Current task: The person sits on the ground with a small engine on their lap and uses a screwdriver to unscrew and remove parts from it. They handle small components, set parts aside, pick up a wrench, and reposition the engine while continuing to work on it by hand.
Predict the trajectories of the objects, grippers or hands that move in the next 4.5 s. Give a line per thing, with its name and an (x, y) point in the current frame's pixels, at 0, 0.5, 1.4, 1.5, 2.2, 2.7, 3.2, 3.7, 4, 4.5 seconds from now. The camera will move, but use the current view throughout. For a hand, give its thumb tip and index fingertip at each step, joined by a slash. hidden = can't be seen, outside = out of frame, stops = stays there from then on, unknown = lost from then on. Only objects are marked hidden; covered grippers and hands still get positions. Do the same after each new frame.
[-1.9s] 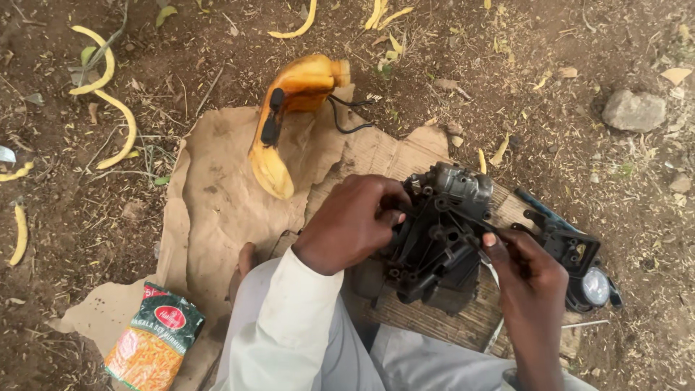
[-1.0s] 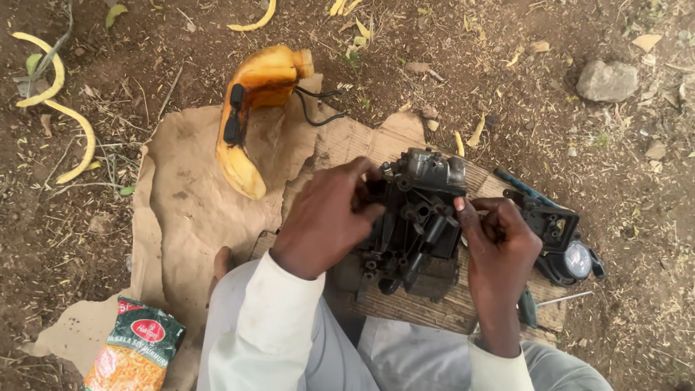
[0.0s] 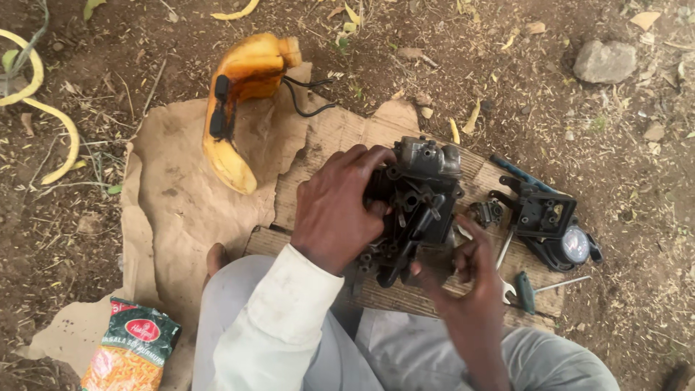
black plastic engine shroud: (408, 215) (406, 214) (361, 132) (298, 77) (285, 84) (307, 84) (315, 84) (319, 90) (322, 90) (321, 97)
left hand: (377, 208)/(388, 160) (372, 209)/(391, 160) (317, 161)/(304, 88) (267, 131)/(241, 63) (219, 109)/(229, 81) (230, 108)/(245, 86) (239, 102)/(251, 83) (244, 99)/(257, 96) (247, 96)/(262, 97) (241, 97)/(255, 95)
right hand: (415, 267)/(457, 221) (410, 273)/(442, 239) (398, 272)/(415, 254) (398, 267)/(417, 252) (457, 243)/(455, 236) (401, 290)/(431, 235) (413, 294)/(433, 249) (414, 291)/(439, 252) (416, 288)/(432, 269) (409, 293)/(420, 272)

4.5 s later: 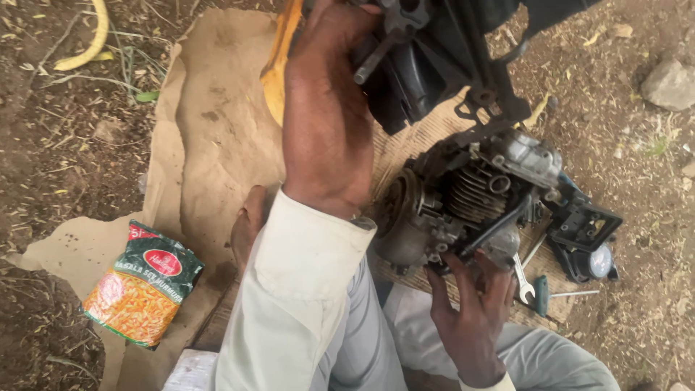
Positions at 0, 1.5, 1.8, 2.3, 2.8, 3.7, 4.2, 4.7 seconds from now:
black plastic engine shroud: (451, 43) (398, 35) (380, 29) (404, 41) (368, 43) (398, 183) (450, 222) (450, 202)
left hand: (353, 19)/(371, 20) (320, 14)/outside (310, 28)/outside (330, 16)/outside (327, 45)/outside (386, 141)/(401, 130) (446, 194)/(457, 179) (443, 168)/(447, 151)
right hand: (427, 275)/(446, 257) (410, 268)/(499, 214) (399, 262)/(477, 217) (391, 257)/(464, 217) (382, 253)/(453, 211) (434, 255)/(429, 250) (482, 249)/(478, 242) (485, 217)/(512, 192)

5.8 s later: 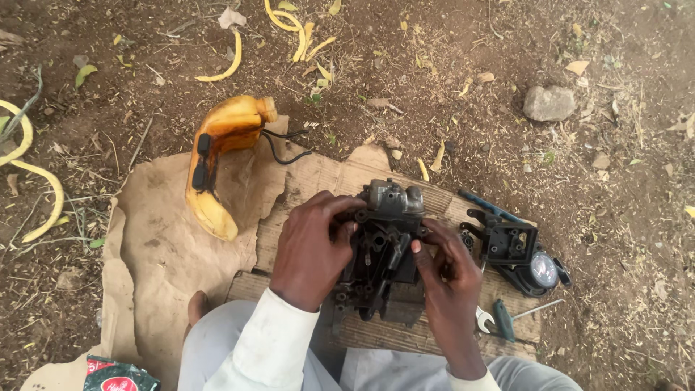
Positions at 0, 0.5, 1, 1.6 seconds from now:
left hand: (350, 227)/(360, 205) (347, 244)/(354, 195) (361, 249)/(364, 200) (371, 253)/(368, 203)
right hand: (413, 248)/(425, 220) (397, 250)/(418, 212) (402, 248)/(424, 217) (401, 244)/(428, 200)

